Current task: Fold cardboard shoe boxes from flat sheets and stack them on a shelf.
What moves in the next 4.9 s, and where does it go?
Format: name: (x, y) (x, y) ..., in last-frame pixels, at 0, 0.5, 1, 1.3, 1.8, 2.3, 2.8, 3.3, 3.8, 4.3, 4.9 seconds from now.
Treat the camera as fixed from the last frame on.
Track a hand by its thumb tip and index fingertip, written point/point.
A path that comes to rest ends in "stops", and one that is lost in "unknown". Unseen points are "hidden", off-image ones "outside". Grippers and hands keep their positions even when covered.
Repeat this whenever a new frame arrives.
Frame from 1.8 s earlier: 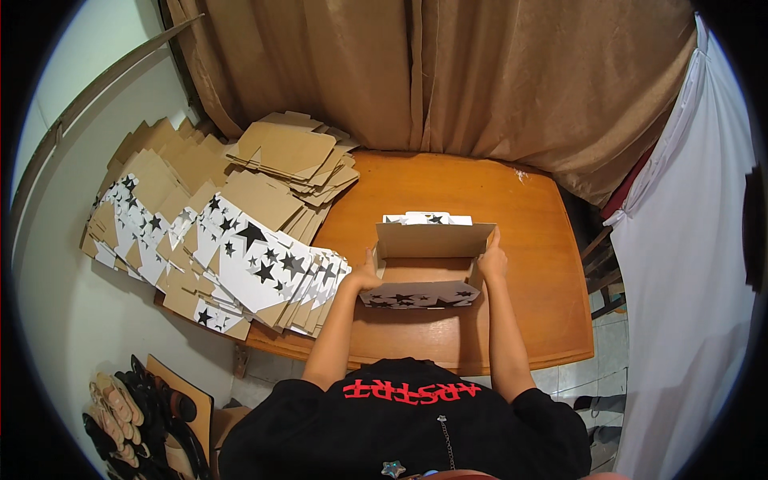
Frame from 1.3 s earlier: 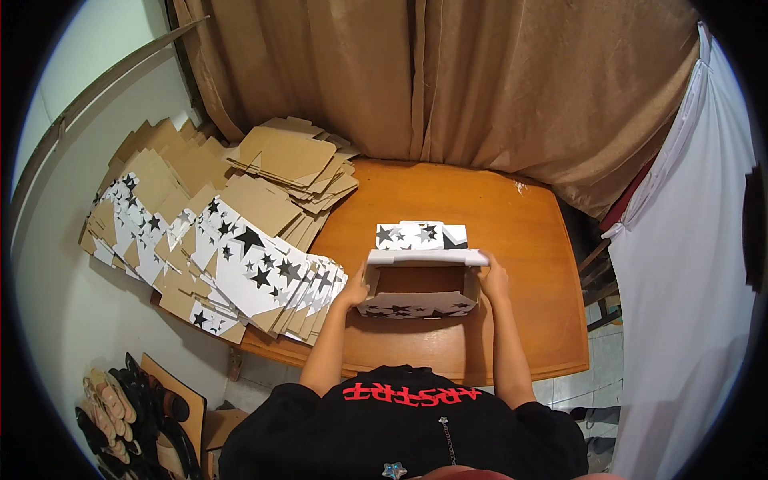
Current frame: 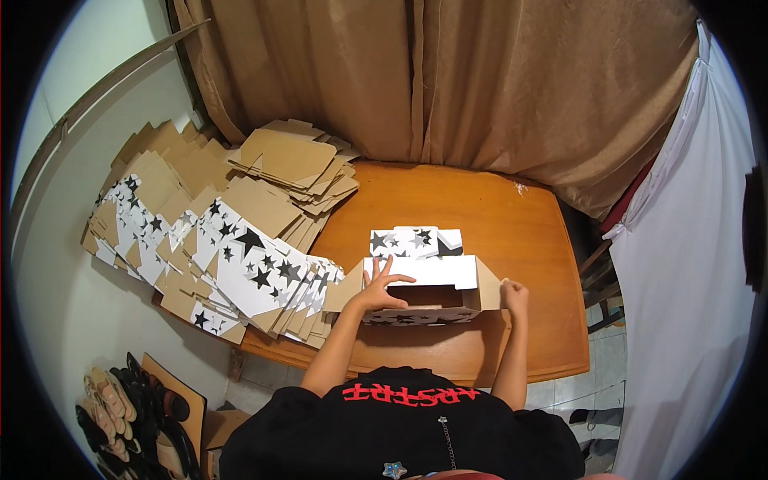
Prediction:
left hand: (406, 316)/(411, 280) (397, 344)/(412, 282) (400, 338)/(404, 290) (402, 315)/(396, 280) (354, 283)/(332, 262) (404, 303)/(396, 289) (373, 347)/(384, 291) (393, 277)/(384, 270) (371, 258)/(368, 257) (392, 284)/(366, 258) (366, 277)/(363, 280)
right hand: (504, 280)/(503, 283) (452, 286)/(466, 258) (445, 293)/(467, 258) (440, 286)/(469, 256) (442, 285)/(472, 257) (440, 284)/(472, 255) (446, 280)/(475, 256) (458, 274)/(471, 258) (448, 300)/(462, 262) (446, 284)/(468, 259) (394, 304)/(399, 254)

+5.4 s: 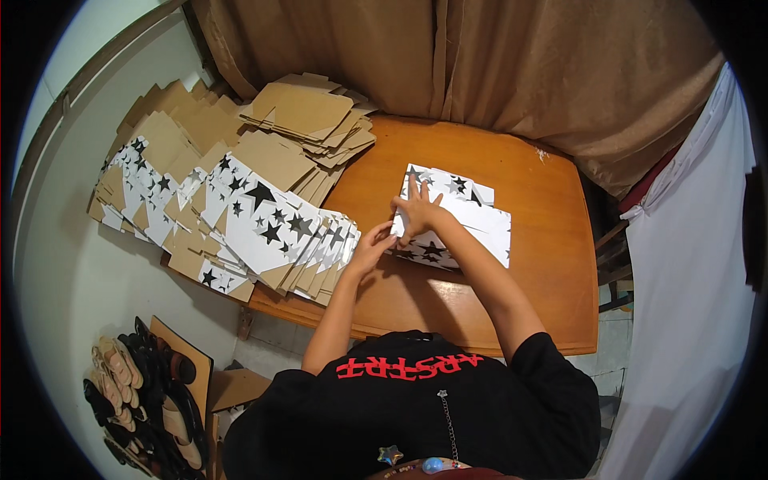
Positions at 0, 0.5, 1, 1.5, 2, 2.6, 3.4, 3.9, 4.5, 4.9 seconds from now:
white star-patterned cardboard shoe box: (451, 228) (430, 164) (428, 217) (436, 224) (427, 229) (428, 224) (428, 221) (430, 220) stops
left hand: (393, 234)/(394, 225) (408, 219)/(373, 177) (410, 253)/(416, 237) (387, 231)/(377, 212) (371, 231)/(358, 226) (415, 271)/(413, 250) (412, 255)/(409, 232) (414, 245)/(413, 226) (417, 245)/(413, 229) (419, 241)/(420, 231)
right hand: (405, 248)/(396, 209) (449, 196)/(477, 149) (492, 239)/(485, 234) (510, 187)/(499, 190) (476, 232)/(477, 226) (454, 247)/(458, 233) (450, 251)/(457, 238) (430, 247)/(436, 242) (429, 249)/(432, 244) (427, 246)/(432, 237)

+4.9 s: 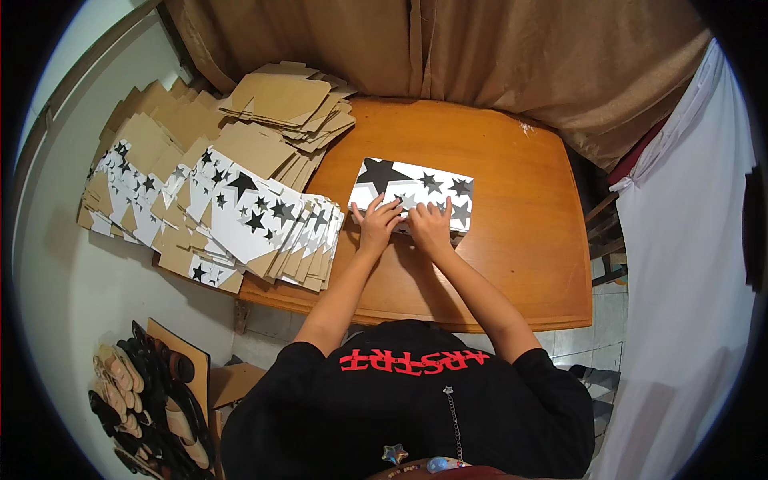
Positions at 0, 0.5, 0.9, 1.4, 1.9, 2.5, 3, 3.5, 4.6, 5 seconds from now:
white star-patterned cardboard shoe box: (412, 196) (399, 214) (399, 195) (38, 195) hidden hidden hidden hidden hidden hidden
white star-patterned cardboard shoe box: (246, 198) (246, 198) (246, 198) (246, 198) (246, 198) (243, 198) (241, 198) (242, 200) (373, 162) (418, 223)
left hand: (400, 220)/(400, 210) (366, 227)/(358, 216) (376, 240)/(362, 217) unknown
right hand: (408, 224)/(412, 215) (435, 245)/(444, 227) (413, 265)/(437, 236) (54, 248)/(37, 186) unknown

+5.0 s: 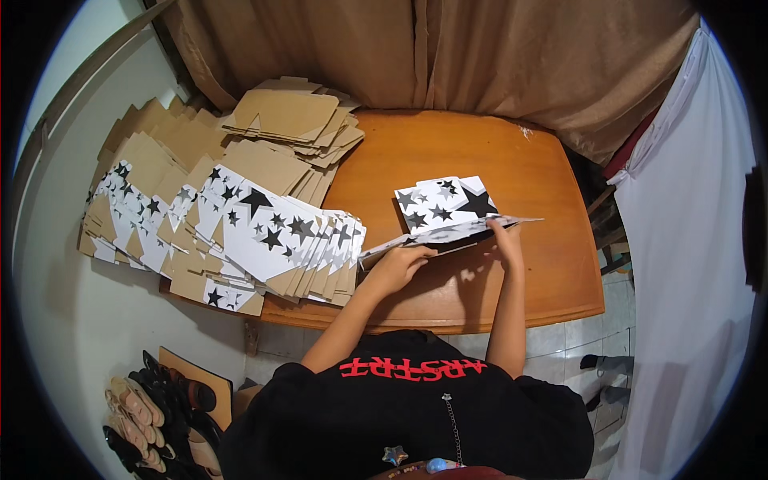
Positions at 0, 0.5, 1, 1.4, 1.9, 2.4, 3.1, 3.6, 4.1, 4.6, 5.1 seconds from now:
white star-patterned cardboard shoe box: (442, 230) (440, 223) (422, 214) (427, 214) (429, 216) (431, 223) stops
left hand: (426, 262)/(434, 253) (414, 246)/(418, 237) (394, 235)/(382, 203) (399, 262)/(385, 203) (394, 242)/(374, 195) (389, 244)/(382, 206) (419, 273)/(409, 227) (419, 272)/(406, 228) (370, 229)/(353, 209) (401, 244)/(386, 206) (409, 253)/(401, 233)
right hand: (487, 219)/(506, 219) (476, 214)/(511, 198) (501, 213)/(508, 203) (487, 209)/(503, 181) (487, 213)/(491, 182) (480, 240)/(485, 209) (516, 220)/(502, 222) (452, 237)/(472, 204) (450, 230)/(478, 204) (452, 220)/(483, 202) (449, 228)/(468, 200)

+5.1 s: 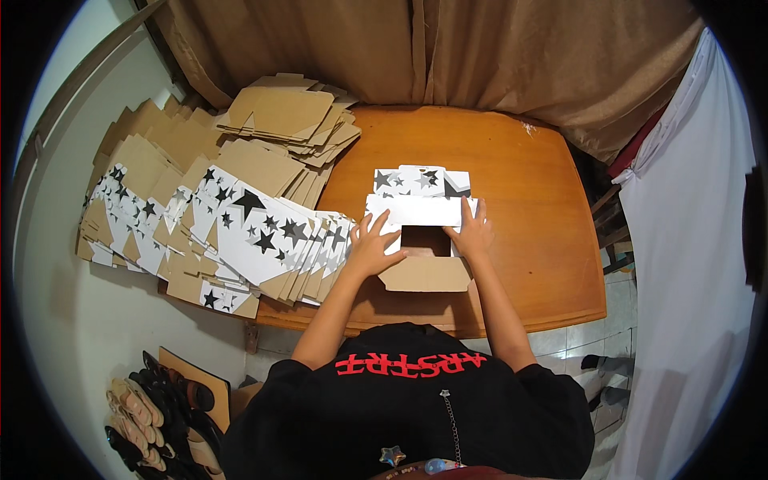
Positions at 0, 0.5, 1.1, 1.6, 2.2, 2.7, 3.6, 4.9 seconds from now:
white star-patterned cardboard shoe box: (422, 228) (422, 228) (420, 225) (421, 224) (429, 218) (414, 162) (439, 226) (430, 216)
left hand: (405, 257)/(397, 236) (386, 287)/(393, 240) (395, 225)/(379, 207) (393, 229)/(369, 205) (376, 247)/(369, 223) (392, 205)/(351, 167) (422, 260)/(423, 245) (385, 237)/(370, 229)
right hand: (447, 230)/(467, 201) (449, 224)/(472, 200) (458, 217)/(473, 202) (447, 230)/(468, 202) (397, 258)/(372, 194) (420, 209)/(451, 131) (512, 218)/(510, 218) (470, 237)/(475, 233)

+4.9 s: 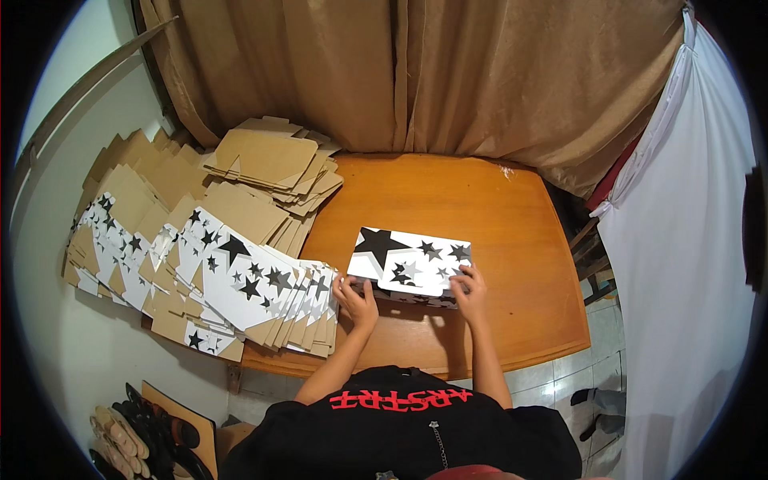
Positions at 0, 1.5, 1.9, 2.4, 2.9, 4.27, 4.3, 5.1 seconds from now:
white star-patterned cardboard shoe box: (410, 264) (412, 251) (412, 251) (413, 251) (412, 253) (320, 183) (285, 172) hidden
left hand: (367, 285)/(352, 277) (391, 280)/(393, 264) (403, 280)/(400, 265) (407, 279)/(402, 267) (407, 275)/(404, 264) (305, 279)/(274, 241) (267, 274)/(235, 232) unknown
right hand: (450, 284)/(454, 279) (421, 283)/(428, 265) (417, 277)/(421, 266) (414, 277)/(422, 266) (415, 274)/(421, 266) (358, 298)/(385, 256) (327, 290)/(356, 241) unknown

